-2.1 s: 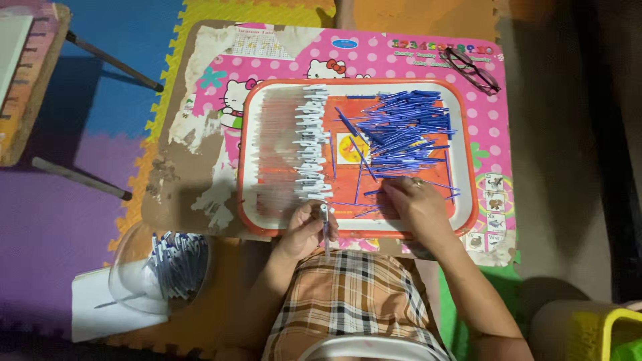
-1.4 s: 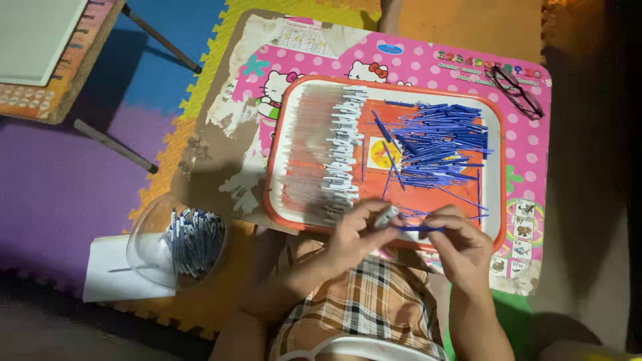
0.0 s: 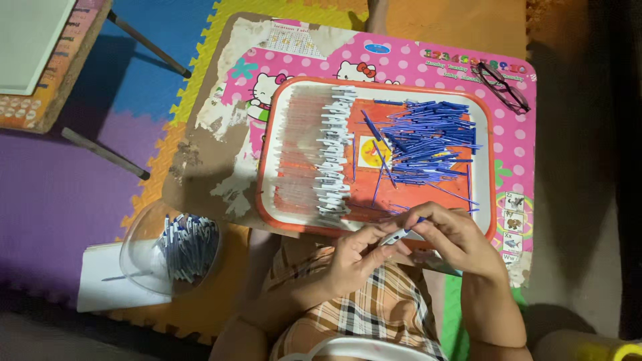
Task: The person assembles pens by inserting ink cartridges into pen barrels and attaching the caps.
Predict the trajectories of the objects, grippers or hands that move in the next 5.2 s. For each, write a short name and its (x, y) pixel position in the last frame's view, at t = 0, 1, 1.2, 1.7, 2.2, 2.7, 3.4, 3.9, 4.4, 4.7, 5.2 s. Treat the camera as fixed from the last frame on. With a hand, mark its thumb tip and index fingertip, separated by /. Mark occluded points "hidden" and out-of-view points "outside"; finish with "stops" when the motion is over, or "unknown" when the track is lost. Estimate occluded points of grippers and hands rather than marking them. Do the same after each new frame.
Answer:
clear pen barrel with white top: (393, 238) (400, 244) (403, 241) (402, 253) (408, 261) (400, 268) (395, 259) (141, 223) hidden hidden hidden
left hand: (397, 244)/(399, 238) (398, 272)/(427, 260) (400, 270)/(425, 256) (379, 259)/(387, 258) (392, 273)/(411, 262) (380, 270)/(389, 268) (370, 266)/(388, 257) (131, 209)/(124, 208) (160, 192)/(155, 193) (313, 146)/(302, 166) (350, 147)/(346, 139)
right hand: (412, 222)/(400, 223) (428, 227)/(406, 206) (418, 242)/(410, 205) (405, 257)/(385, 255) (412, 268)/(406, 254) (422, 258)/(387, 269) (380, 261)/(386, 237) (420, 224)/(424, 207) (416, 223)/(418, 208) (416, 222)/(413, 211) (412, 222)/(408, 215)

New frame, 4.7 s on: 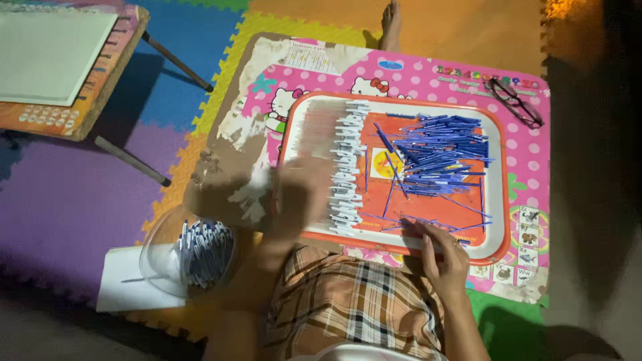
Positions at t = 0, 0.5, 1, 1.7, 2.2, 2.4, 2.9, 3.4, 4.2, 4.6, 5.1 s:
left hand: (326, 160)/(315, 179) (362, 161)/(359, 154) (388, 213)/(383, 205) (343, 256)/(354, 253) (329, 262)/(342, 250) (335, 261)/(351, 249) (321, 267)/(339, 252) (332, 267)/(344, 251) (330, 265)/(336, 254) (385, 240)/(386, 234) (379, 238)/(380, 234)
right hand: (427, 237)/(424, 226) (423, 237)/(419, 230) (421, 236)/(417, 229) (359, 193)/(362, 176) (398, 222)/(394, 203) (409, 224)/(408, 211) (367, 227)/(371, 216) (412, 226)/(412, 214) (392, 227)/(393, 229) (391, 230)/(393, 220) (390, 177)/(390, 171)

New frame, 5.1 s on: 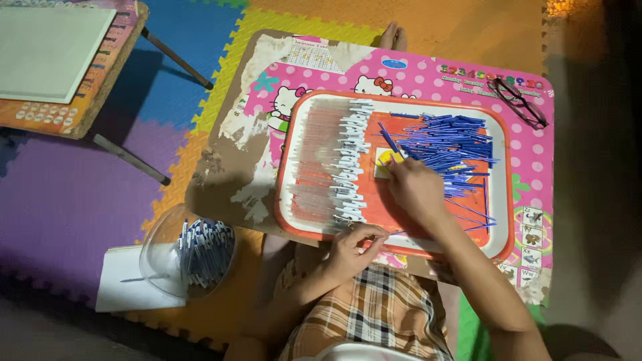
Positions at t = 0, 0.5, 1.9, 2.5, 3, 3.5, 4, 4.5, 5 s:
blue ink cartridge: hidden (457, 228) (449, 242) (445, 229) (444, 241) hidden hidden hidden hidden
clear pen barrel with white top: hidden hidden hidden (345, 203) (382, 239) (358, 233) (352, 231) (356, 228) (358, 227)
left hand: (382, 238)/(384, 234) (386, 223)/(385, 214) (324, 189)/(331, 186) (343, 203)/(349, 193) (365, 243)/(378, 229) (350, 238)/(359, 238) stops
right hand: (393, 176)/(392, 171) (458, 227)/(464, 227) (447, 246)/(447, 238) (445, 229)/(445, 225) (422, 243)/(422, 239) (368, 232)/(363, 210) (430, 229)/(432, 208) (468, 210)/(467, 208) (440, 204)/(445, 202)

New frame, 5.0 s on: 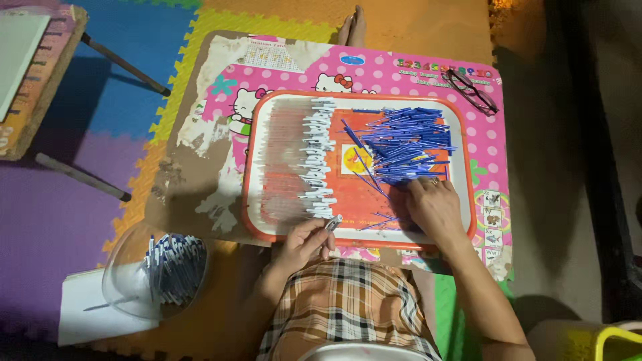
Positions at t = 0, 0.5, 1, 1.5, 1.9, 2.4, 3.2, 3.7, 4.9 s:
clear pen barrel with white top: (332, 225) (347, 214) (367, 236) (374, 242) (378, 256) (384, 255) (375, 256) (377, 262) (373, 258)
blue pen cap piece: hidden (368, 230) (411, 218) (403, 230) (402, 239) hidden hidden hidden hidden
left hand: (325, 232)/(336, 231) (356, 231)/(356, 222) (364, 249)/(370, 251) (371, 253)/(371, 240) (373, 273)/(382, 269) (377, 283)/(392, 279) (359, 267)/(365, 278) (360, 271)/(366, 278) (362, 271)/(375, 254)
right hand: (410, 194)/(413, 192) (385, 240)/(379, 230) (425, 221)/(419, 215) (400, 230)/(401, 226) (393, 245)/(387, 241) (395, 258)/(393, 229) (402, 248)/(366, 261) (397, 252)/(367, 270) (371, 262)/(359, 260)

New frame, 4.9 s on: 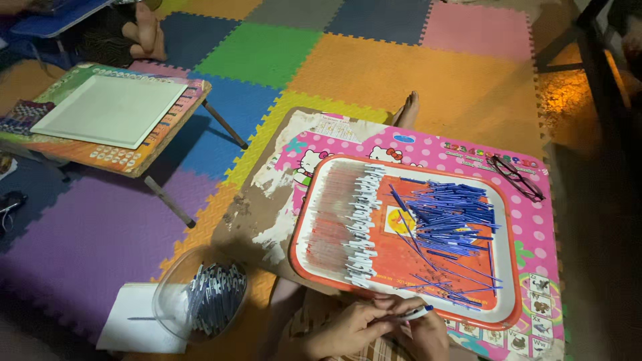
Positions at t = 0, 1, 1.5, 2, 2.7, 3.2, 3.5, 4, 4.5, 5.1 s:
left hand: (398, 324)/(412, 311) (395, 326)/(406, 320) (403, 331)/(425, 309) (267, 244)/(274, 240) (190, 235)/(182, 231) (371, 217)/(380, 219) (382, 230)/(386, 224) (411, 269)/(413, 266) (414, 243)/(420, 236) (385, 288)/(391, 283)
right hand: (408, 317)/(395, 315) (400, 316)/(395, 314) (410, 320)/(402, 314) (457, 292)/(461, 276) (465, 293)/(460, 285) (462, 296)/(456, 287) (460, 299)/(454, 290) (456, 300)/(451, 291) (454, 286)/(452, 277) (422, 246)/(428, 247)

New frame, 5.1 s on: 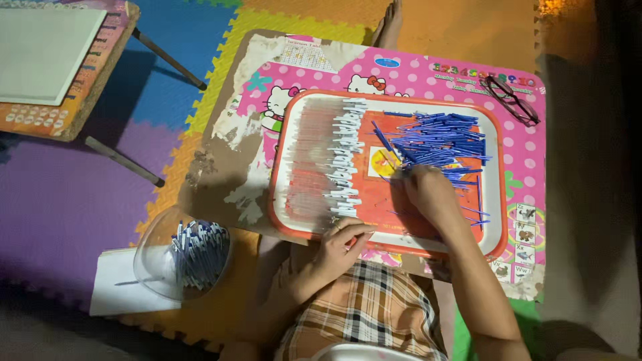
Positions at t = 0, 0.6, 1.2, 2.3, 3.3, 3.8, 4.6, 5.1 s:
blue ink cartridge: hidden (460, 232) (442, 246) (422, 244) (411, 245) (421, 251) hidden hidden
clear pen barrel with white top: hidden hidden hidden hidden (360, 229) (361, 233) (348, 229) (343, 232)
left hand: (369, 233)/(375, 227) (390, 234)/(386, 221) (396, 245)/(397, 242) (307, 192)/(321, 178) (330, 227)/(349, 222) (336, 231)/(348, 227) (344, 250)/(342, 236) (344, 235)/(346, 226)
right hand: (406, 182)/(413, 182) (434, 237)/(441, 230) (432, 245)/(416, 238) (424, 248)/(426, 244) (398, 245)/(400, 240) (415, 253)/(415, 250) (360, 228)/(355, 217) (437, 208)/(438, 197)

